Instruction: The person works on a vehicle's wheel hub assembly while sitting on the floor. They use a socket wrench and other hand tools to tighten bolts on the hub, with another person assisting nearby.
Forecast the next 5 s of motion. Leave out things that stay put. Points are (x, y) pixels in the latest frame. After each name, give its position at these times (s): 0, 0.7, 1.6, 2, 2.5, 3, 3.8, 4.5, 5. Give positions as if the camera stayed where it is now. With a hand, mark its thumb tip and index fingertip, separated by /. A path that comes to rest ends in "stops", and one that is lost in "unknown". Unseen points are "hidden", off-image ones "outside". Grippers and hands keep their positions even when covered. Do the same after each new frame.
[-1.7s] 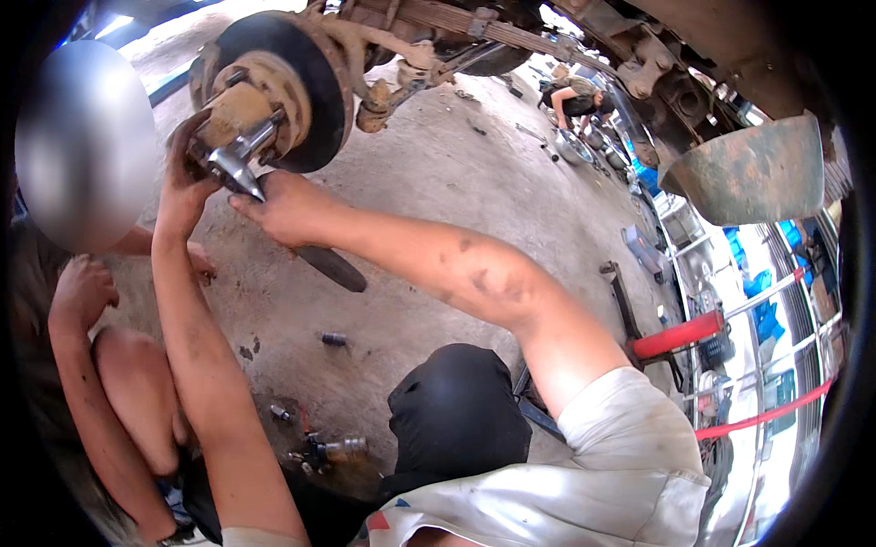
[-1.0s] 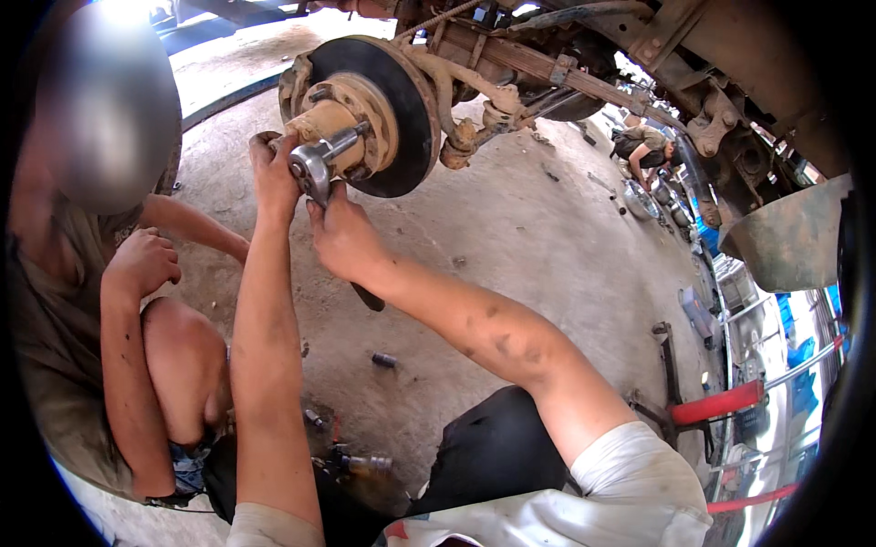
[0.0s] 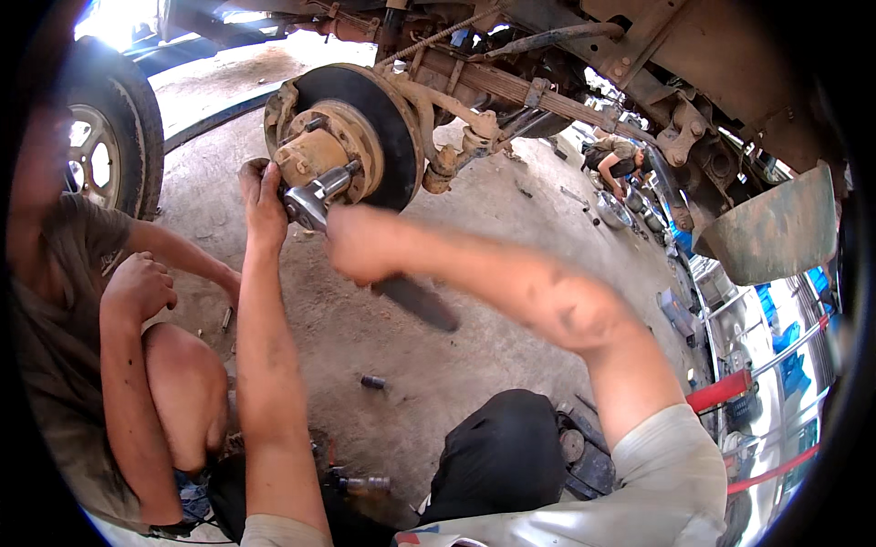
ratchet wrench with black grip: (367, 263) (363, 268) (348, 277) (342, 281) (302, 248) (318, 244) (293, 249) (290, 240) (283, 235)
chrome deep socket: (330, 183) (335, 186) (323, 189) (321, 188) (309, 193) (328, 199) (309, 210) (303, 200) (301, 197)
left hand: (272, 163)/(278, 166) (279, 164)/(281, 165) (271, 157)/(277, 156) (276, 161)/(280, 163) (297, 139)/(287, 130) (334, 133)/(329, 110) (321, 133)/(315, 109) (317, 126)/(311, 108) (320, 124)/(307, 105)
right hand: (341, 261)/(358, 252) (332, 260)/(350, 244) (323, 259)/(332, 245) (318, 267)/(318, 256) (306, 263)/(314, 248) (302, 249)/(327, 235) (278, 256)/(306, 247) (282, 245)/(305, 259) (279, 256)/(302, 266)

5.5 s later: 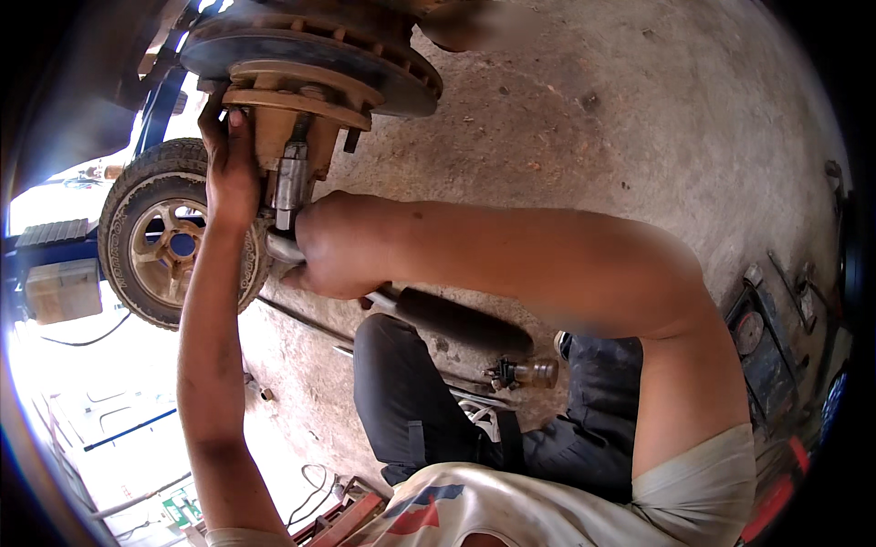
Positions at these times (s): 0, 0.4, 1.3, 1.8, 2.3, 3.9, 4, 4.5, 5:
ratchet wrench with black grip: (383, 297) (376, 293) (407, 327) (518, 317) (532, 318) (555, 311) stops
chrome deep socket: (290, 189) (291, 181) (390, 282) (510, 285) (528, 288) (537, 278) stops
metal lug nut: hidden hidden (298, 148) (289, 152) (288, 159) (207, 159) (222, 144) (235, 138) (233, 140)
left hand: (235, 110)/(224, 89) (235, 108)/(225, 87) (258, 153)/(232, 140) (296, 161)/(268, 157) (299, 160)/(273, 157) (213, 174)/(207, 176) (224, 154)/(217, 159) (236, 146)/(230, 152) (241, 144)/(226, 149)
right hand: (311, 278)/(334, 258) (307, 280)/(331, 264) (428, 343)/(440, 330) (510, 330)/(525, 331) (524, 331)/(539, 328) (530, 319)/(547, 312) stops

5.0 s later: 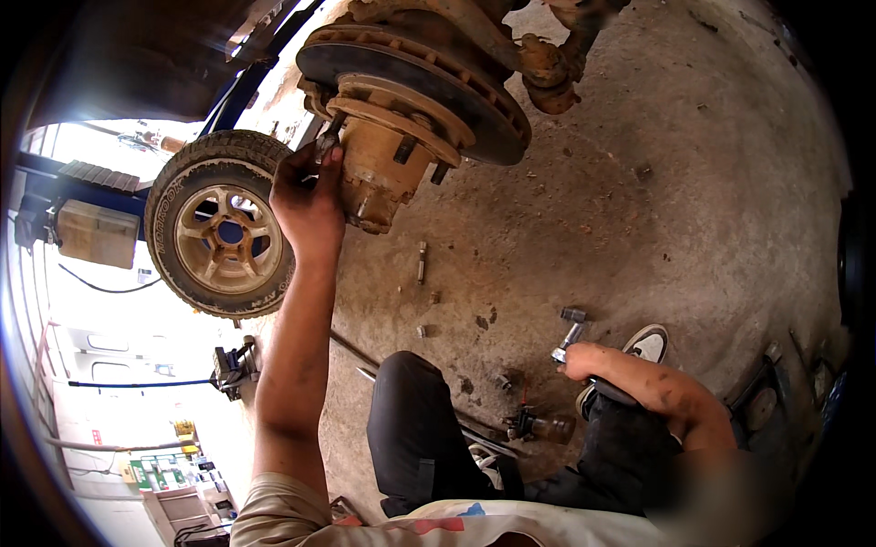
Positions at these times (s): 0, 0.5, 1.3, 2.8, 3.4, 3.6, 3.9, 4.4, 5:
ratchet wrench with black grip: (580, 369) (577, 369) (578, 369) (579, 369) (578, 369) (578, 369) (579, 369) (573, 342) (470, 475)
chrome deep socket: (571, 335) (569, 335) (571, 334) (571, 335) (571, 334) (572, 335) (572, 334) (548, 311) (408, 335)
left hand: (334, 152)/(314, 152) (328, 156)/(312, 147) (329, 155)/(314, 147) (334, 154)/(316, 144) (330, 156)/(308, 145) (326, 155)/(308, 146) (330, 154)/(312, 146) (355, 176)/(304, 160) (416, 342)/(416, 330)
right hand: (559, 373)/(574, 371) (555, 371)/(574, 371) (556, 372)/(573, 369) (559, 374)/(575, 368) (562, 372)/(572, 369) (564, 372)/(572, 370) (566, 374)/(574, 369) (551, 351)/(565, 338) (452, 492)/(467, 451)

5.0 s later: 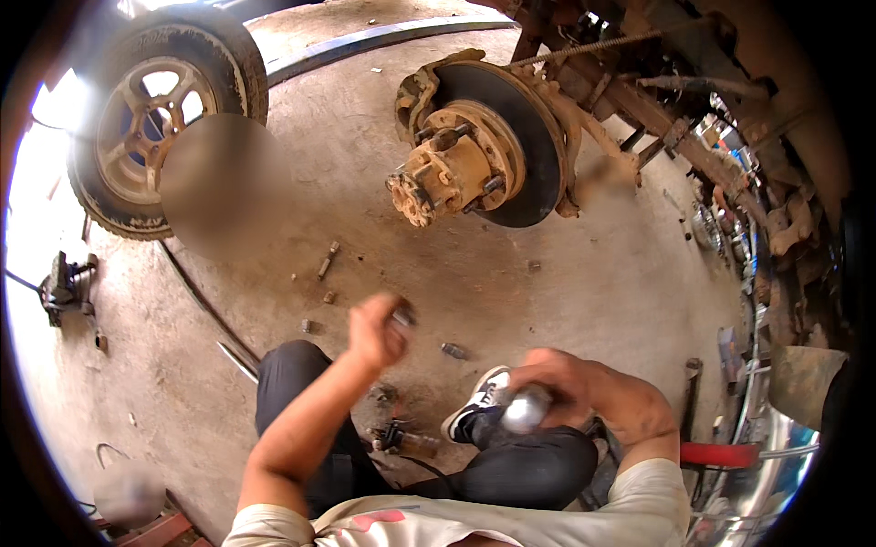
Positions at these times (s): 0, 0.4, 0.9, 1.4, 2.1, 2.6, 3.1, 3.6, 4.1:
ratchet wrench with black grip: (534, 408) (538, 148) (446, 74) (450, 130) (527, 335) (526, 383) (522, 392) (497, 381) (496, 384)
chrome deep socket: (401, 319) (434, 204) (445, 205) (441, 201) (393, 244) (463, 343) (474, 331) (508, 327) (512, 325)
dark steel socket: (454, 351) (454, 351) (454, 351) (454, 351) (454, 351) (473, 353) (486, 334) (525, 331) (528, 329)
left hand: (412, 326)/(408, 317) (464, 222)/(416, 161) (460, 214)/(428, 164) (458, 210)/(427, 162) (423, 240)/(401, 212) (472, 360)/(467, 347) (490, 342)/(485, 333) (530, 344)/(519, 327) (531, 338)/(527, 319)
right hand: (527, 421)/(517, 397) (473, 118)/(507, 110) (432, 93)/(435, 91) (434, 130)/(463, 114) (508, 331)/(527, 335) (516, 378)/(526, 380) (516, 373)/(523, 378) (491, 368)/(497, 378) (491, 368)/(495, 378)

